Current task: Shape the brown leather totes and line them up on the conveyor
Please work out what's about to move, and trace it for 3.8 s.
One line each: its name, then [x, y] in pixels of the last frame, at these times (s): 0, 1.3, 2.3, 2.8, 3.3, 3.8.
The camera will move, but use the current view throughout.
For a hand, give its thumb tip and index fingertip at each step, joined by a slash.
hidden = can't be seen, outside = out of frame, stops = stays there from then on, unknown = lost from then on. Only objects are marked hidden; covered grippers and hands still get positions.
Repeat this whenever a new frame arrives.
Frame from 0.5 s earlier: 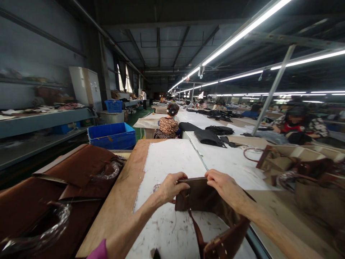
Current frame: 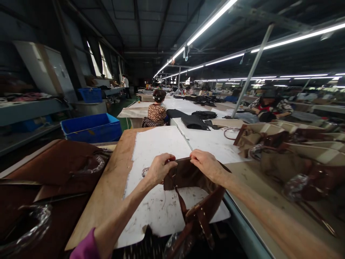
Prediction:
brown leather tote bag: [195, 193] [198, 186] [199, 196] [197, 189] stops
left hand: [175, 164]/[177, 162] [186, 160]/[185, 162] [182, 162]/[183, 164] [184, 161]/[188, 161] [185, 162]/[189, 161] [192, 160]/[193, 164]
right hand: [192, 160]/[193, 163] [194, 159]/[193, 162] [216, 165]/[215, 169] [210, 161]/[207, 160] [211, 160]/[205, 159] [214, 162]/[205, 162]

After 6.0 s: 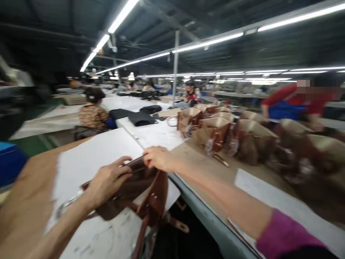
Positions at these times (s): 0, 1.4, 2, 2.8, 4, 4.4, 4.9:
brown leather tote bag: [135, 194] [133, 198] [132, 197] [131, 197] [136, 197] [137, 196] [139, 187]
right hand: [148, 167]/[147, 170] [140, 158]/[142, 160] [140, 157]/[142, 160] [140, 155]/[143, 159] [151, 160]/[149, 157] [148, 157]/[150, 158] [146, 157]/[147, 157]

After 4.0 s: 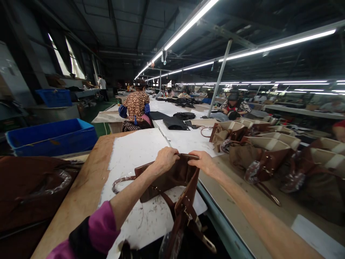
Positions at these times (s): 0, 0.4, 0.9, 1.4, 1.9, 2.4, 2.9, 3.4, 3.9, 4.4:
brown leather tote bag: [174, 190] [174, 190] [176, 183] [176, 180] [173, 184] [171, 185] [172, 192] [173, 192] [170, 185] [169, 182]
left hand: [178, 157]/[178, 157] [178, 158]/[179, 158] [180, 158]/[179, 157] [180, 159]/[180, 158] [161, 163]/[162, 164] [145, 171]/[148, 173] [146, 169]/[148, 172] [145, 169]/[149, 173] [143, 171]/[147, 174] [142, 171]/[147, 175]
right hand: [190, 162]/[188, 160] [188, 159]/[188, 161] [185, 158]/[186, 159] [184, 158]/[182, 161] [181, 159]/[181, 162] [181, 158]/[181, 161] [182, 159]/[183, 162] [169, 160]/[168, 162] [156, 166]/[159, 170] [148, 166]/[152, 173]

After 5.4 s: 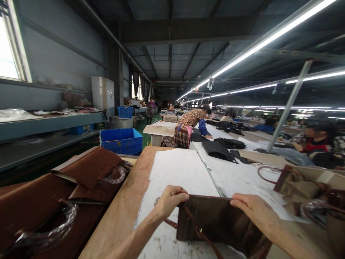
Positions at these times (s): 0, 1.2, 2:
brown leather tote bag: [221, 226] [224, 233] [226, 244]

